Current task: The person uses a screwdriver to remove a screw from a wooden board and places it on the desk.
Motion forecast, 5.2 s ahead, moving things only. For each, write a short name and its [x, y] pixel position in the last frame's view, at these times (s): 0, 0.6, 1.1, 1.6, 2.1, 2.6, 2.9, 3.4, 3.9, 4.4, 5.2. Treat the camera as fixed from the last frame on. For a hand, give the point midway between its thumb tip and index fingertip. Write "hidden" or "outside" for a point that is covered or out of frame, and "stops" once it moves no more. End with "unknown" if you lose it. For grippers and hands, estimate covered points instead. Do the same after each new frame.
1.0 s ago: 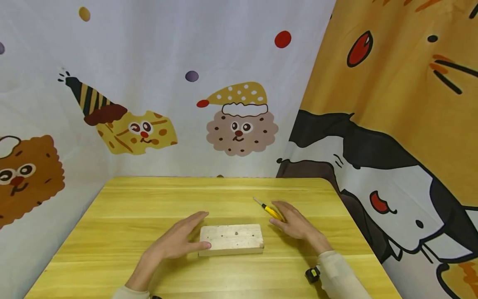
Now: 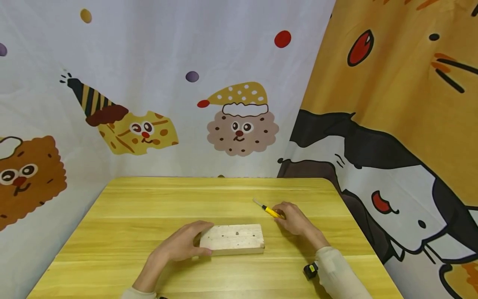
small yellow screwdriver: [270, 211] [271, 211] [267, 206] [258, 208] [250, 213] [243, 220] [243, 220] [241, 220] [237, 220] stops
right hand: [275, 216] [278, 213] [275, 207] [266, 208] [254, 211] [242, 217] [243, 217] [239, 218] [233, 216] stops

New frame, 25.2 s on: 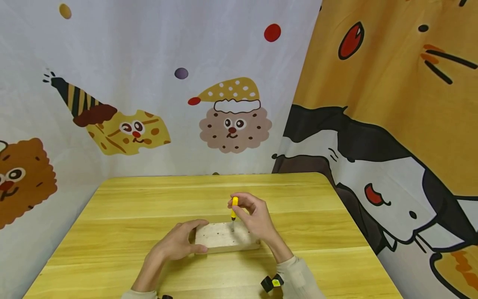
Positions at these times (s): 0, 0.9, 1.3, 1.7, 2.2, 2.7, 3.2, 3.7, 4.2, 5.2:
small yellow screwdriver: [234, 212] [234, 212] [233, 213] [233, 212] [233, 213] [233, 213] [234, 213] [233, 213] [233, 212] [247, 205]
right hand: [231, 203] [232, 203] [230, 208] [231, 206] [230, 207] [230, 207] [230, 208] [229, 207] [230, 205] [246, 199]

